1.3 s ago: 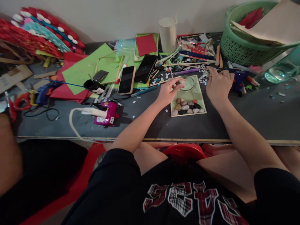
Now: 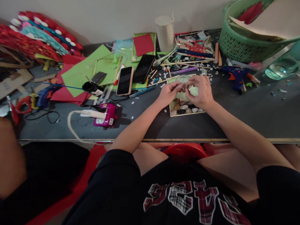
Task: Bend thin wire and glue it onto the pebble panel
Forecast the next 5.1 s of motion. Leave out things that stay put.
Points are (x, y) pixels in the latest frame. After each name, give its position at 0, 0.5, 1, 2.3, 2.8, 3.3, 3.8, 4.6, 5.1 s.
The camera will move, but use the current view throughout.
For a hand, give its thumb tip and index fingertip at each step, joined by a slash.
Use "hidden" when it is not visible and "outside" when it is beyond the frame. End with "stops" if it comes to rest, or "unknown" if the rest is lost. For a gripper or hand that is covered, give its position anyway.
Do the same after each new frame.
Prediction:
left hand: (183, 85)/(184, 90) (182, 85)/(184, 83) (185, 88)/(186, 87) (185, 90)/(186, 86) (185, 92)/(187, 87) (187, 90)/(189, 87) (185, 89)/(187, 84) (184, 90)/(185, 84) (184, 91)/(184, 85)
right hand: (185, 90)/(184, 81) (204, 73)/(206, 62) (185, 87)/(188, 70) (185, 88)/(187, 81) (185, 90)/(187, 84) (186, 90)/(187, 84) (186, 90)/(187, 78) (186, 89)/(186, 80) (186, 89)/(185, 80)

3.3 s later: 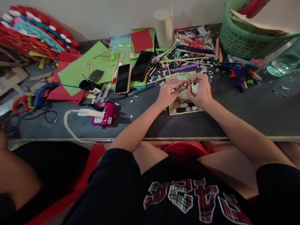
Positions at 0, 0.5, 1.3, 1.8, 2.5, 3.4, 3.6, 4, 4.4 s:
small pale pebble: (186, 84) (184, 83) (183, 84) (183, 83) (183, 84) (184, 83) (184, 83) (183, 79) (183, 79)
left hand: (187, 88)/(188, 85) (184, 86)/(187, 82) (183, 88)/(184, 82) (183, 88)/(184, 83) (184, 88)/(184, 83) (185, 87)/(187, 81) (186, 87)/(187, 81) (182, 83)/(185, 76) (182, 82)/(187, 75)
right hand: (186, 88)/(187, 81) (186, 87)/(187, 75) (186, 87)/(186, 77) (186, 86)/(185, 77) (186, 85)/(186, 76) (187, 87)/(187, 76) (188, 87)/(185, 77) (186, 87)/(191, 73) (186, 86)/(192, 70)

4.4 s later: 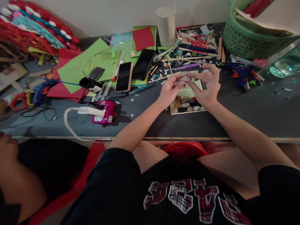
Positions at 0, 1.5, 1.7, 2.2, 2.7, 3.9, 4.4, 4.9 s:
small pale pebble: (186, 79) (185, 82) (186, 82) (182, 78) (181, 76) stops
dark blue hot glue gun with red trigger: (240, 71) (240, 71) (240, 71) (240, 71) (241, 68) (212, 61) stops
left hand: (184, 82)/(189, 75) (187, 84)/(186, 80) (186, 87)/(187, 80) (184, 81)/(184, 75) (182, 79)/(180, 74) stops
right hand: (189, 86)/(195, 69) (183, 86)/(187, 76) (185, 84)/(195, 63) (205, 72)/(230, 45) (227, 84)/(256, 58) (205, 70)/(231, 38) (204, 72)/(229, 40) (204, 72)/(234, 31)

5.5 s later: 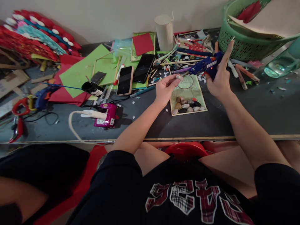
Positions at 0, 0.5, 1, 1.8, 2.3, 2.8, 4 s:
right hand: (203, 74)/(230, 34) (201, 72)/(238, 36) unknown

